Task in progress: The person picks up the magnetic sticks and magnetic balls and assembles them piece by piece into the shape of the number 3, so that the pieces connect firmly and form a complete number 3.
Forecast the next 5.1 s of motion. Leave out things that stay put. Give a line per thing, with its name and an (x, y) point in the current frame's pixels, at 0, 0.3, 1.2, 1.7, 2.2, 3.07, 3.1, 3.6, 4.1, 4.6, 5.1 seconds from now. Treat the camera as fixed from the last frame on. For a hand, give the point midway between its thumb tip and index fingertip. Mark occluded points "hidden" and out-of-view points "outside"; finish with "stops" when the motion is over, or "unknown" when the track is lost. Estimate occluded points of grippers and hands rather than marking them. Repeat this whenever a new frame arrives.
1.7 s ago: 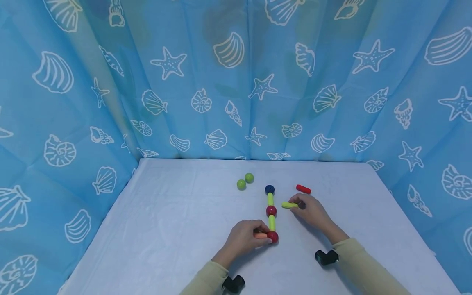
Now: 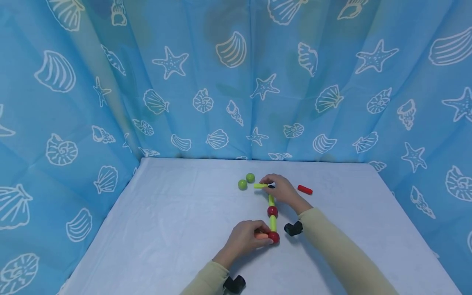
left hand: (273, 233) (273, 233) (273, 234) (273, 234) (274, 234) (245, 200) (244, 198) (243, 187) (246, 182) (249, 186) (252, 187)
right hand: (264, 185) (264, 187) (267, 185) (274, 186) stops

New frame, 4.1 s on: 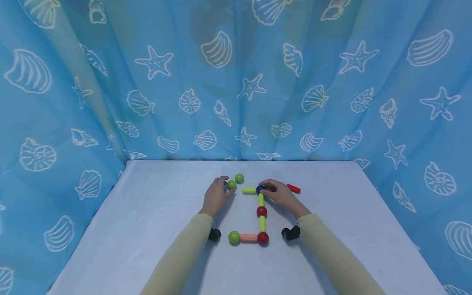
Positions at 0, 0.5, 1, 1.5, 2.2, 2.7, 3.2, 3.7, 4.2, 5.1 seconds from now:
red magnetic stick: (294, 188) (294, 188) (294, 188) (294, 188) (294, 188) (294, 188) (294, 188) (294, 188) (293, 191) (282, 211)
right hand: (263, 187) (263, 187) (264, 187) (264, 187) (264, 187) (264, 187) (273, 185) (293, 184) (295, 191) (286, 210)

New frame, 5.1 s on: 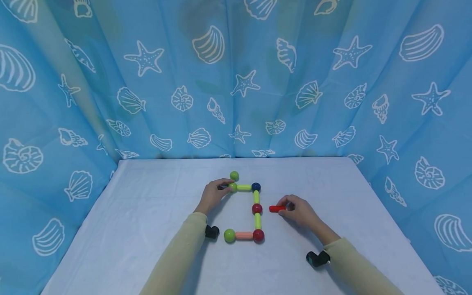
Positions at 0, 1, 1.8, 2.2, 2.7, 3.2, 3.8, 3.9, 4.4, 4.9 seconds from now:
red magnetic stick: (277, 208) (274, 203) (243, 205) (244, 206) stops
left hand: (237, 183) (237, 184) (237, 184) (237, 184) (237, 183) (237, 184) (235, 180) (234, 178) (234, 174) (238, 173)
right hand: (281, 207) (277, 202) (249, 204) (249, 206) (250, 206) (258, 204) stops

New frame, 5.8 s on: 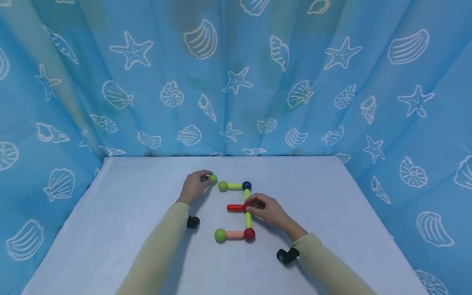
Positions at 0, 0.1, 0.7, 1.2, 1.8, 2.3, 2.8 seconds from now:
green magnetic ball: (213, 179) (211, 182) (213, 197) (217, 205) stops
left hand: (217, 176) (215, 178) (217, 194) (222, 202) stops

